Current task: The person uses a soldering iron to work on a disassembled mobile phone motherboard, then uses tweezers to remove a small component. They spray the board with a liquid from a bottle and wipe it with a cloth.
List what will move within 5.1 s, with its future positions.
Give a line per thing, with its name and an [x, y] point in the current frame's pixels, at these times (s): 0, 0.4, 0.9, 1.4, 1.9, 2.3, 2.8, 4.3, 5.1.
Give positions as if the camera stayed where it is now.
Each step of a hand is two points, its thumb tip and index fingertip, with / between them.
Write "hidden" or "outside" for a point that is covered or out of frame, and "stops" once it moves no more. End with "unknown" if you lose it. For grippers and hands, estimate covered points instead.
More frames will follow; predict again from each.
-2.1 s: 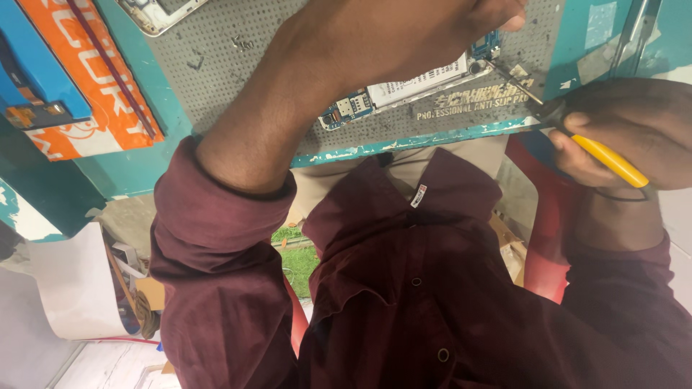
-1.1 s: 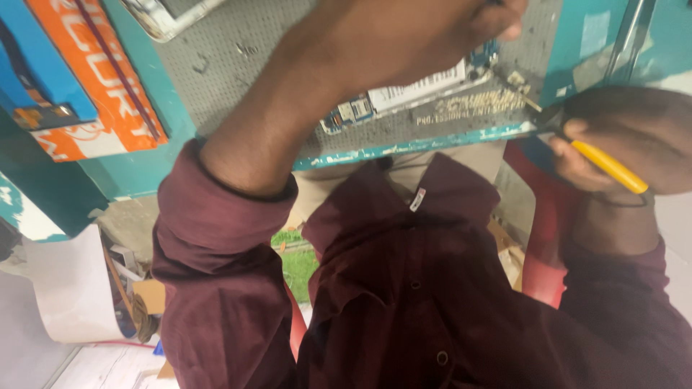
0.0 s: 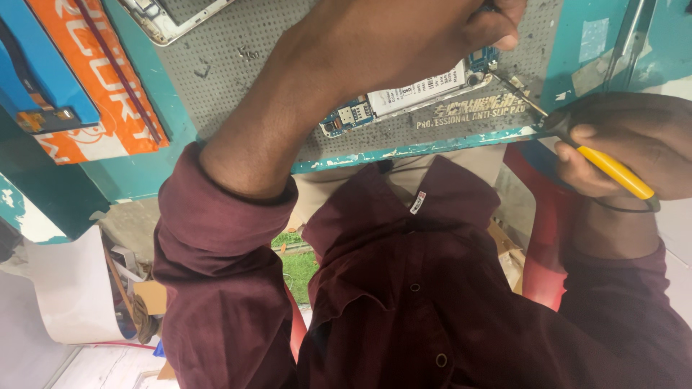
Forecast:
yellow-handled soldering iron: [575, 145] [575, 146] [579, 144] [578, 144] [576, 147] [578, 145] [577, 146] [506, 208] [456, 187]
left hand: [523, 30]/[492, 31] [525, 25]/[499, 29] [517, 1]/[515, 9] [516, 9]/[503, 16] [513, 29]/[500, 27] [520, 31]/[506, 23] [521, 27]/[518, 19] [501, 254]/[490, 196] [461, 208]/[461, 176]
right hand: [564, 144]/[576, 123] [561, 141]/[574, 124] [563, 139]/[578, 121] [561, 139]/[578, 120] [561, 143]/[574, 124] [561, 140]/[575, 122] [564, 142]/[575, 124] [492, 190]/[500, 190] outside

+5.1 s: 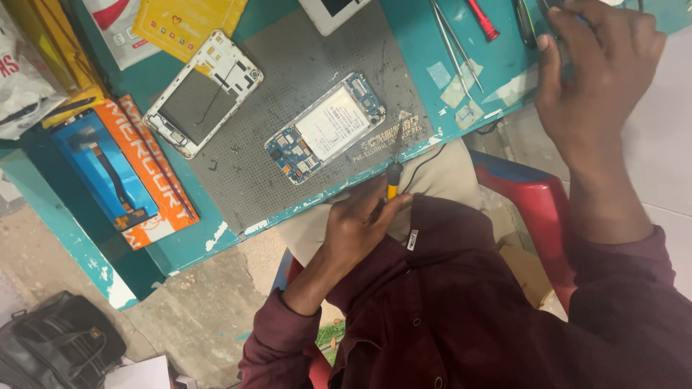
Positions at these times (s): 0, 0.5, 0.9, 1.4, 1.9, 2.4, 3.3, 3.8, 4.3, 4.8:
flat black and blue phone battery: [560, 13] [557, 20] [560, 26] [591, 47] [450, 126] [421, 135] [425, 119] [414, 147] [414, 140] [410, 141]
left hand: [407, 200]/[392, 174] [404, 209]/[393, 183] [406, 210]/[395, 185] [406, 207]/[396, 182] [409, 204]/[399, 184] [414, 208]/[401, 191] [414, 211]/[392, 193] [418, 215]/[392, 196] [419, 216]/[391, 191] [420, 217]/[390, 198]
right hand: [559, 61]/[558, 41] [555, 65]/[564, 59] [555, 57]/[582, 32] [589, 65]/[590, 61] [450, 143]/[462, 122] [428, 144]/[442, 139] [434, 129]/[438, 124] [431, 148]/[440, 147] [425, 148]/[442, 145] [425, 150]/[443, 147]

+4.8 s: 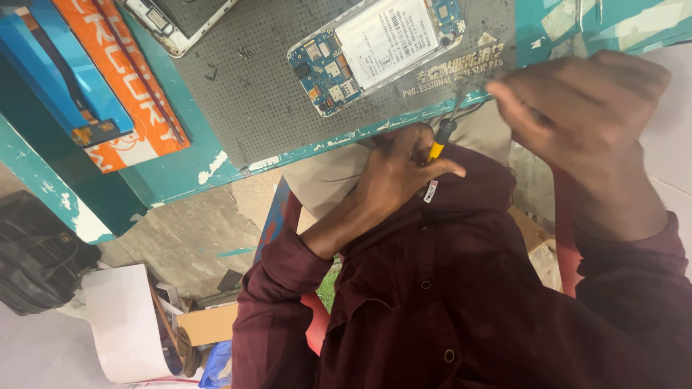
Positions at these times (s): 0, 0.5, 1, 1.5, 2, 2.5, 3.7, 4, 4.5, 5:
flat black and blue phone battery: [500, 81] [535, 57] [503, 91] [511, 71] [512, 72] [501, 79] [487, 105] [537, 66] [489, 92] [510, 70]
left hand: [459, 173]/[427, 146] [459, 173]/[426, 150] [459, 172]/[423, 150] [451, 163]/[435, 138] [450, 156]/[437, 133] [446, 152]/[435, 130] stops
right hand: [502, 94]/[527, 94] [520, 67]/[531, 63] [495, 90]/[512, 93] [520, 74]/[532, 77] [524, 74]/[534, 71] [507, 91]/[521, 76] [514, 89]/[485, 97] [554, 76]/[532, 71] [526, 89]/[514, 88] [529, 75]/[513, 69]

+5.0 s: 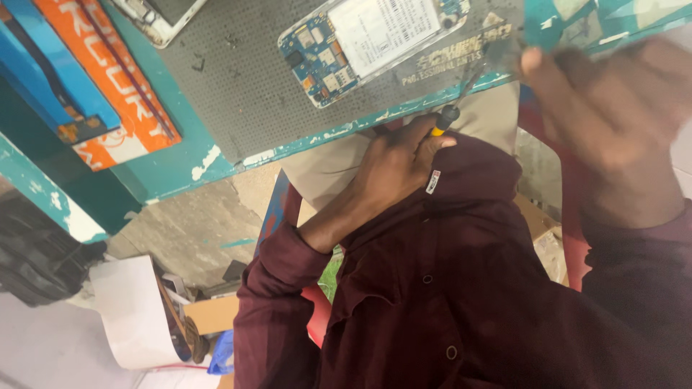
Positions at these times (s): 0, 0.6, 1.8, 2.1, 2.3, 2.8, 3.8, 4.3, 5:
yellow-handled soldering iron: [442, 125] [443, 125] [443, 123] [441, 123] [442, 123] [442, 122] [440, 121] [441, 121] [463, 145]
flat black and blue phone battery: [519, 56] [524, 59] [539, 43] [522, 26] [514, 91] [528, 29] [496, 66] [593, 19] hidden
left hand: [447, 142]/[436, 120] [446, 139]/[439, 119] [446, 139]/[439, 118] [447, 137]/[436, 119] [448, 136]/[436, 115] [447, 136]/[436, 117] [447, 134]/[435, 113] [445, 135]/[433, 117] [472, 176]/[466, 140]
right hand: [539, 61]/[523, 56] [538, 70]/[534, 69] [564, 63]/[541, 54] [556, 77]/[527, 64] [555, 87]/[527, 84] [553, 73]/[532, 65] [553, 65]/[522, 57] [603, 15]/[595, 18] [487, 117]/[454, 125]

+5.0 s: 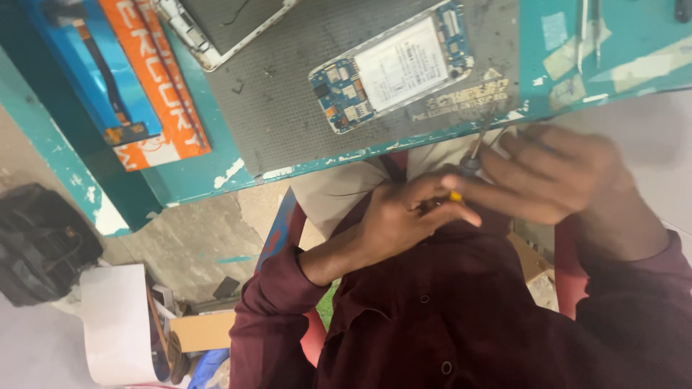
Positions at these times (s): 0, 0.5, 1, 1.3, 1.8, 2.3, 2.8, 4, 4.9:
yellow-handled soldering iron: [462, 184] [574, 122] [571, 140] [557, 141] stops
left hand: [469, 212]/[465, 179] [442, 126]/[430, 94] unknown
right hand: [484, 161]/[455, 165] [551, 123]/[573, 92] [552, 129]/[563, 116] [531, 128]/[547, 118] [530, 131]/[549, 120] [532, 137]/[552, 119] stops

